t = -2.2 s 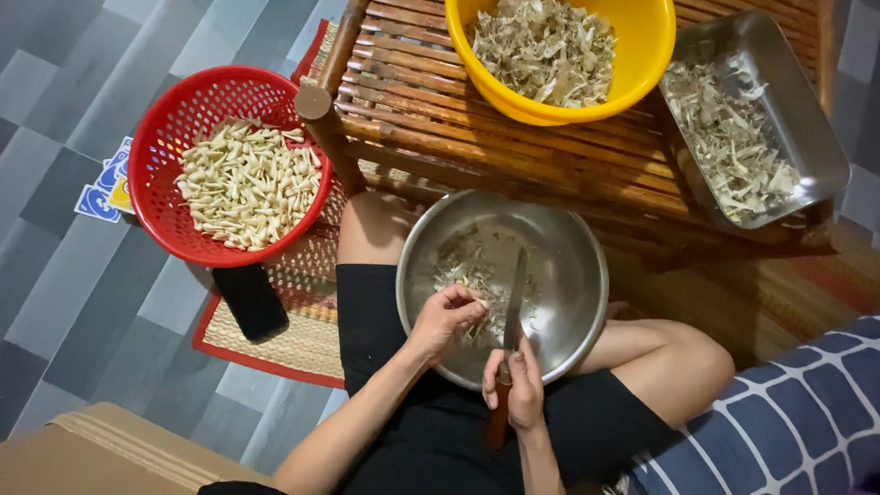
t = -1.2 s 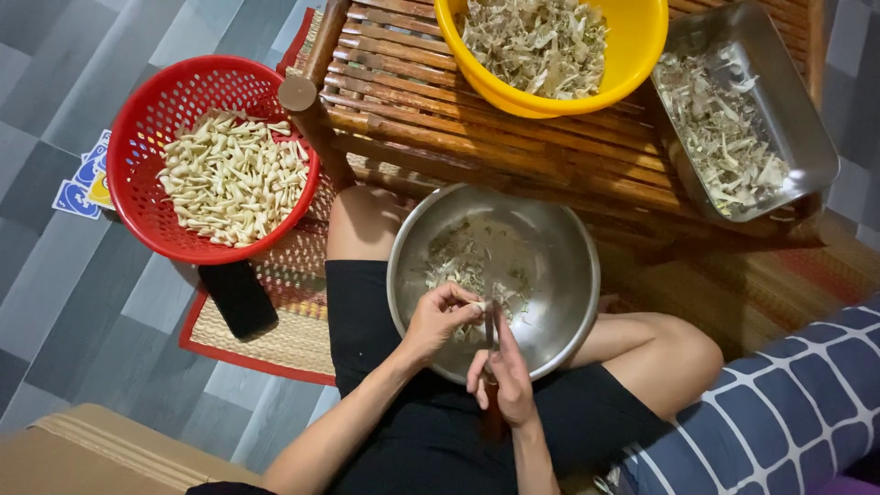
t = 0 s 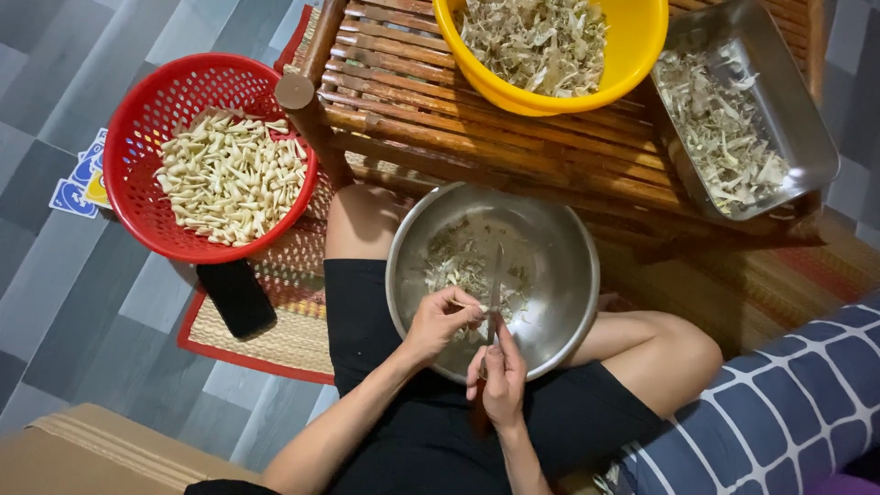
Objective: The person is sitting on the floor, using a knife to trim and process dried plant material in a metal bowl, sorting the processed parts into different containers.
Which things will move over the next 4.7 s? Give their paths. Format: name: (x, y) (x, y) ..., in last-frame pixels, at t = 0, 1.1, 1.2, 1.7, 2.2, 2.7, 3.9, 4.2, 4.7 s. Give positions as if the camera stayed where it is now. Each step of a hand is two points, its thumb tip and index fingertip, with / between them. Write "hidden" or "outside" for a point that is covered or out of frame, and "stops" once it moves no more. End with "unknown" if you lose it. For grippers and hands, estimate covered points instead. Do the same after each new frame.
knife with wooden handle: (491, 338) (485, 342) (484, 341) (485, 332) (486, 335) (510, 334) (493, 342) stops
small thin garlic clove: (477, 308) (462, 307) (463, 308) (462, 310) (467, 315) (474, 312) (467, 325) stops
right hand: (492, 345)/(495, 309) (483, 357)/(496, 309) (483, 356)/(496, 308) (479, 355)/(491, 310) (485, 352)/(494, 317) (514, 341)/(521, 302) (493, 362)/(498, 318) stops

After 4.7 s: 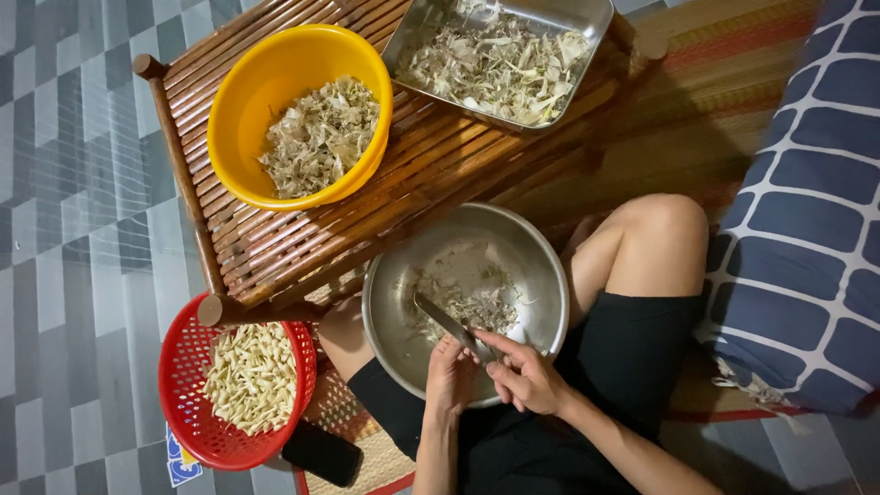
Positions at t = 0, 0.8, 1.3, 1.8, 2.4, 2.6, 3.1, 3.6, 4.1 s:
knife with wooden handle: (483, 352) (484, 349) (490, 332) (494, 331) (487, 345) (484, 348) stops
small thin garlic clove: (466, 352) (470, 352) (476, 332) (467, 334) (467, 331) (463, 333) (461, 343) (460, 342) (452, 350)
right hand: (489, 371)/(474, 333) (487, 368)/(478, 338) (501, 349)/(493, 324) (501, 347)/(488, 316) (496, 358)/(477, 329) (496, 356)/(475, 333) (490, 368)/(476, 323) stops

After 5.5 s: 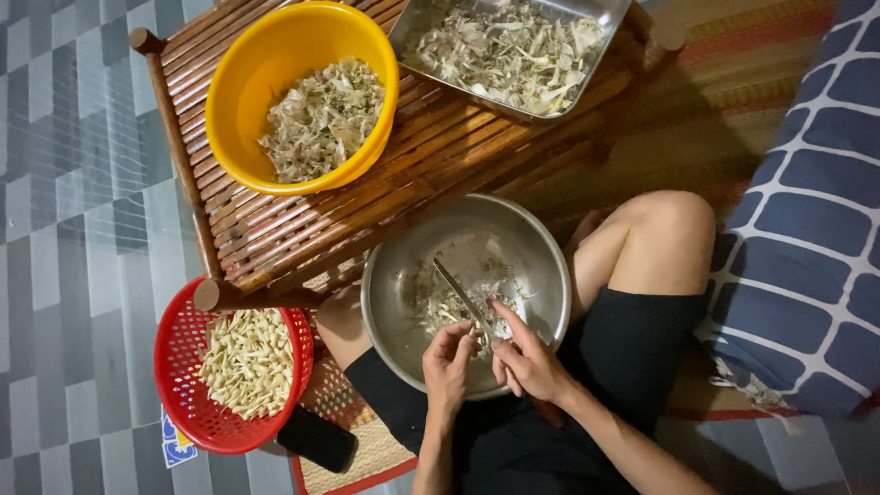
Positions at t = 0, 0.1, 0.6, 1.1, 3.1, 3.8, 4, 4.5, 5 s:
knife with wooden handle: (490, 334) (489, 329) (513, 337) (504, 338) hidden (491, 331) (495, 334) stops
left hand: (470, 338)/(472, 326) (467, 335)/(471, 324) (275, 355)/(282, 327) (478, 324)/(475, 314) (489, 324)/(495, 310) (466, 341)/(468, 331) (469, 344)/(472, 335) (360, 400)/(354, 403) (348, 430)/(296, 465)
right hand: (495, 343)/(489, 301) (497, 342)/(493, 299) (506, 334)/(502, 292) (501, 331)/(494, 292) (538, 298)/(542, 266) (480, 348)/(481, 317) (483, 350)/(483, 325) (483, 351)/(489, 314) (480, 353)/(488, 307)

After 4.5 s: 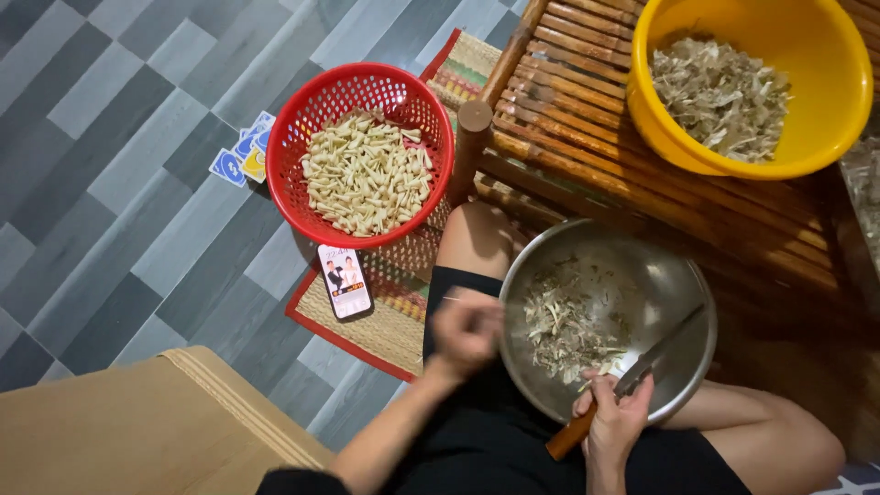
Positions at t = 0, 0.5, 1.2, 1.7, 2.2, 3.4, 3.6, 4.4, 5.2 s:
smartphone: (345, 281) (345, 280) (402, 295) (403, 292) stops
left hand: (493, 314)/(493, 312) (376, 295)/(317, 276) (428, 313)/(380, 296) (426, 311)/(384, 288) (426, 308)/(379, 283) (405, 319)/(381, 285) (395, 308)/(375, 283) (393, 282)/(382, 284) (387, 282)/(382, 282)

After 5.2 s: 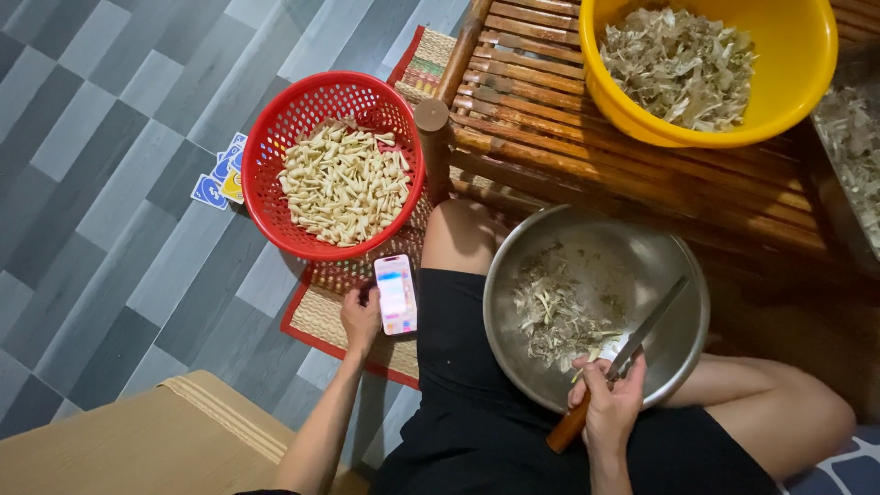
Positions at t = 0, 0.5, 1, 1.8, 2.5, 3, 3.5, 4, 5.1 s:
left hand: (376, 291)/(372, 290) (373, 291)/(369, 285) (373, 290)/(370, 290) (372, 290)/(370, 287) (365, 290)/(364, 283) (374, 295)/(370, 294) (556, 356)/(564, 330) (591, 366)/(592, 360) (582, 356)/(577, 356)

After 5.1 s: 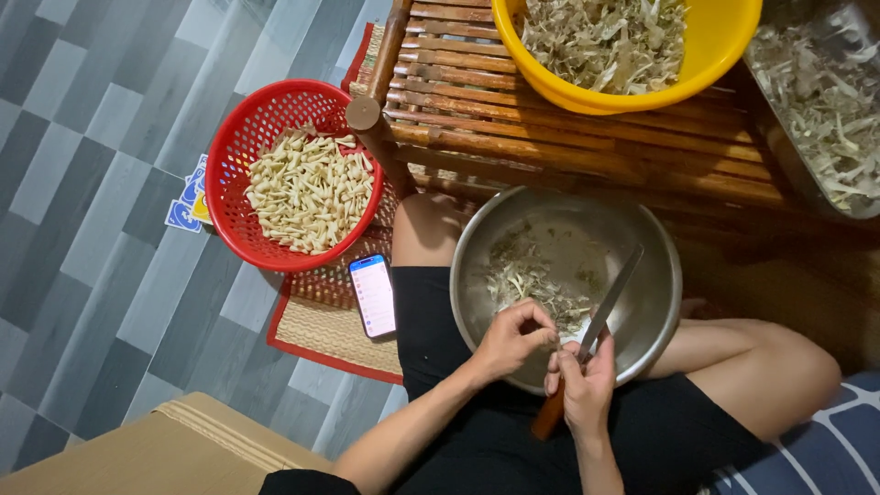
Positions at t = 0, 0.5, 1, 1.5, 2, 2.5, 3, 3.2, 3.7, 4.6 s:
knife with wooden handle: (587, 344) (583, 343) (598, 347) (592, 346) (579, 356) (556, 349) (560, 342) (562, 340) (564, 337) (583, 357)
small thin garlic clove: (558, 344) (555, 350) (548, 324) (563, 342) (544, 315) (543, 322) (547, 318) (545, 319) (548, 327) (562, 323)
left hand: (555, 336)/(550, 337) (544, 337)/(539, 342) (546, 327)/(543, 329) (556, 345)/(560, 337) (543, 324)/(549, 316) (558, 328)/(547, 324) (561, 324)/(547, 322) (560, 327)/(547, 324) (564, 336)/(554, 330) (562, 327)/(567, 316)
right hand: (562, 354)/(593, 310) (559, 354)/(590, 311) (570, 348)/(602, 309) (567, 349)/(598, 310) (595, 360)/(585, 319) (558, 373)/(566, 321) (560, 366)/(567, 316) (566, 365)/(567, 318) (571, 360)/(570, 327) (597, 350)/(588, 311)

